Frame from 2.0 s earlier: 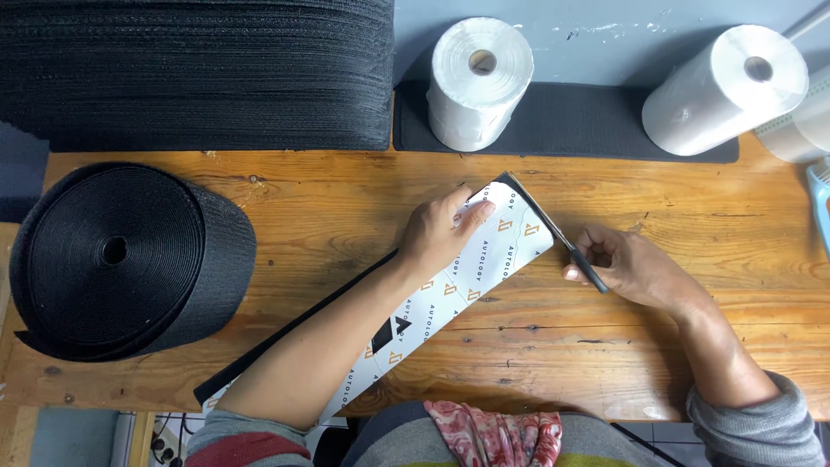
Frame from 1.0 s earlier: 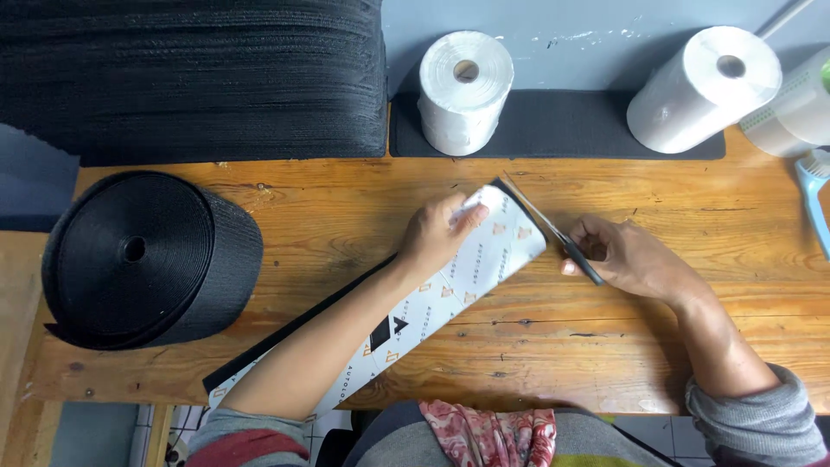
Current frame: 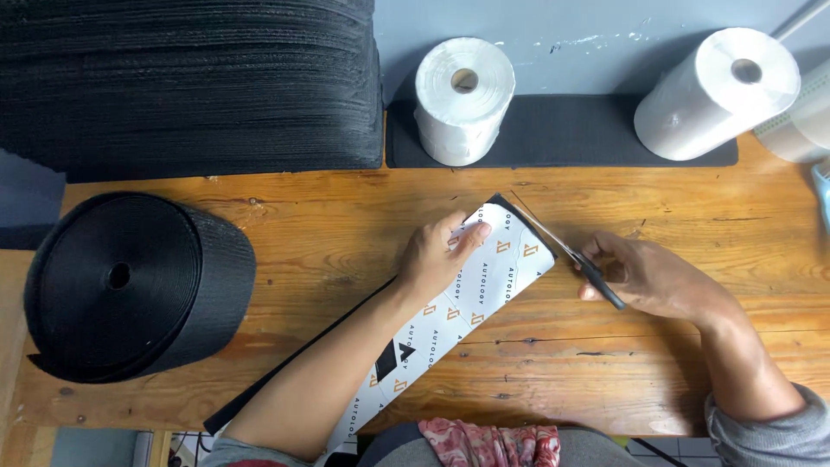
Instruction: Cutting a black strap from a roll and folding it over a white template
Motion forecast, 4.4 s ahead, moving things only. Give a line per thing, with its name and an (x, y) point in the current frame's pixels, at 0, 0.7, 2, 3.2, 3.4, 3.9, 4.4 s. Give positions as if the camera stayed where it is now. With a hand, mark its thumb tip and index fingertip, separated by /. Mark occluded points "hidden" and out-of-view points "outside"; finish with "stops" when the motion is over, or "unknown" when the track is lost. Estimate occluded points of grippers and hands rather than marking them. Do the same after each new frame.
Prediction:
black-handled scissors: (575, 257) (566, 258) (562, 259) (558, 254) stops
right hand: (578, 295)/(588, 276) (573, 285)/(576, 281) (564, 292)/(580, 284) (558, 286)/(579, 278) stops

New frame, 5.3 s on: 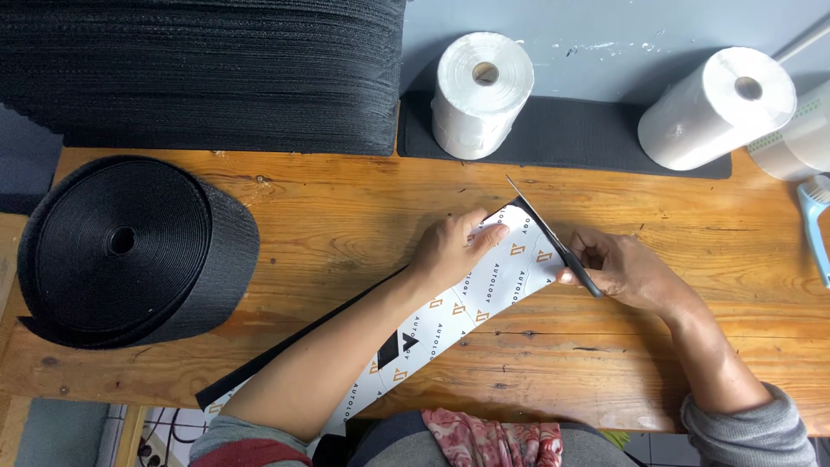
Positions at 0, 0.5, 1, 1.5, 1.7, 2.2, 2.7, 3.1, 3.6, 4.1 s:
black-handled scissors: (559, 245) (558, 244) (557, 241) (556, 240) (555, 240) (569, 238) (580, 258) stops
right hand: (556, 275)/(585, 271) (553, 273)/(582, 268) (553, 271)/(586, 265) (555, 274)/(578, 265) (553, 274)/(573, 268) (566, 268)/(586, 261) (589, 284)/(589, 284) (582, 298)/(594, 285) stops

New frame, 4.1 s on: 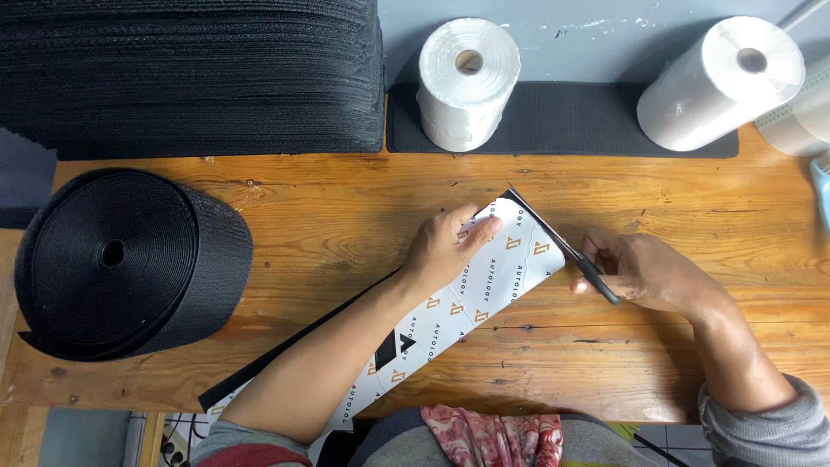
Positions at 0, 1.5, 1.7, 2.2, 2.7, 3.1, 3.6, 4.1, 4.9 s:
black-handled scissors: (572, 253) (576, 257) (575, 206) (551, 201) (548, 205) (538, 200) (519, 212) (557, 211) (573, 254)
white printed template with black strap: (407, 332) (397, 315) stops
left hand: (496, 222)/(455, 237) (490, 221)/(451, 217) (488, 223)/(466, 200) (484, 213)/(461, 210) (479, 207)/(457, 215) (484, 212)/(461, 211) (489, 223)/(469, 207) (489, 222)/(462, 210) (486, 223)/(461, 211)
right hand: (575, 286)/(589, 280) (573, 279)/(585, 282) (545, 259)/(555, 219) (528, 228)/(557, 198) (535, 228)/(563, 197) (522, 232)/(555, 192) (517, 232)/(542, 202) (548, 249)/(563, 221) (577, 282)/(592, 277)

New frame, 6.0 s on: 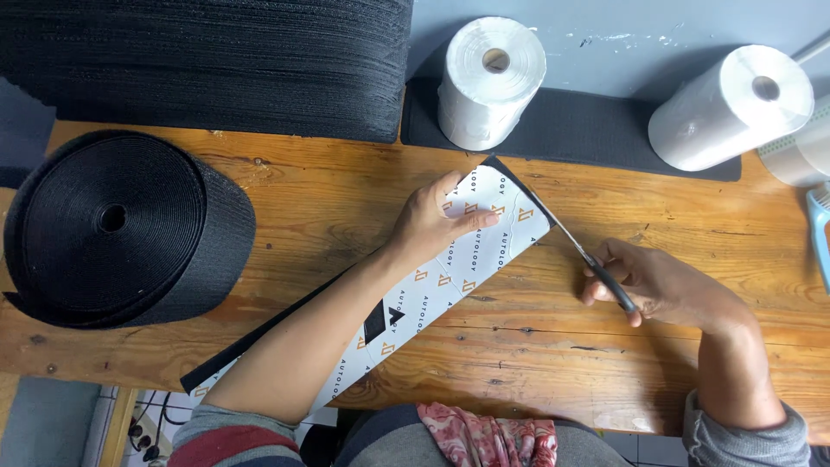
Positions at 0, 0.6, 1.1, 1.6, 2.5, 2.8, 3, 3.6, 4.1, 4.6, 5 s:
black-handled scissors: (587, 259) (581, 262) (581, 260) (583, 262) (581, 258) (578, 253) (579, 253) (572, 252) (571, 248) (566, 243) (566, 242)
left hand: (496, 219)/(465, 211) (499, 221)/(466, 212) (498, 221)/(473, 209) (497, 220)/(463, 211) (496, 218)/(464, 212) (496, 218)/(460, 211) (496, 218)/(459, 211) (497, 223)/(480, 202) (496, 220)/(466, 211) (496, 221)/(475, 205) (497, 223)/(476, 203)
right hand: (596, 293)/(600, 288) (583, 290)/(588, 288) (591, 290)/(594, 282) (587, 295)/(588, 286) (588, 287)/(590, 278) (577, 295)/(598, 277) (576, 294)/(601, 279) (580, 289)/(590, 279) (569, 290)/(601, 271) (563, 288)/(594, 266) (564, 286)/(599, 269)

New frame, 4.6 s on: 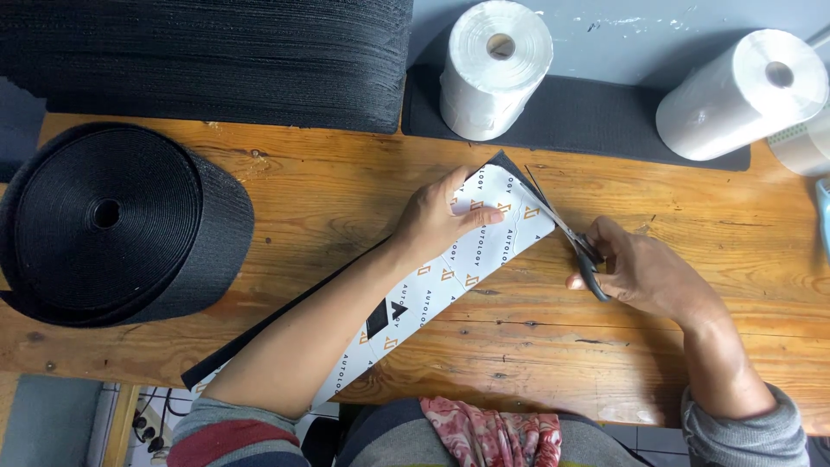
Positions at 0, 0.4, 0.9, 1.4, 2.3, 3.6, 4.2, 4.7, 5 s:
left hand: (501, 215)/(478, 198) (502, 216)/(480, 196) (502, 216)/(479, 201) (502, 216)/(483, 197) (491, 198)/(476, 195) (510, 221)/(489, 220) (491, 195)/(475, 195) (491, 197)/(483, 189) (490, 196)/(483, 186)
right hand: (569, 282)/(600, 259) (569, 280)/(606, 262) (566, 279)/(596, 259) (566, 280)/(605, 259) (563, 280)/(596, 260) (572, 269)/(597, 251) (584, 278)/(584, 265) (579, 279)/(588, 268) (578, 283)/(593, 264)

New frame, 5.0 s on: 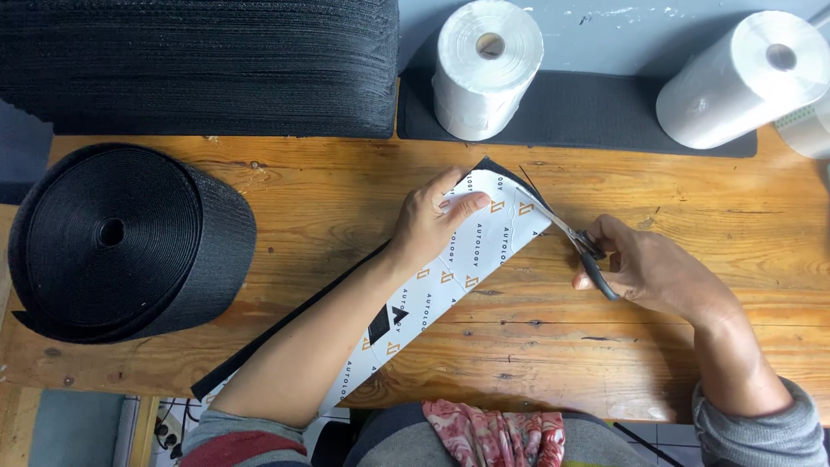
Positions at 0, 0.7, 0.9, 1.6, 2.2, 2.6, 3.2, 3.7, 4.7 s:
left hand: (484, 197)/(478, 187) (483, 196)/(461, 200) (483, 196)/(466, 199) (483, 197)/(461, 202) (486, 202)/(473, 199) (486, 199)/(473, 197) (487, 202)/(464, 207) (487, 199)/(482, 187) (486, 202)/(480, 193)
right hand: (579, 280)/(595, 260) (575, 283)/(606, 259) (574, 282)/(603, 259) (571, 280)/(607, 256) (568, 279)/(600, 257) (567, 280)/(604, 257) (563, 277)/(598, 254) stops

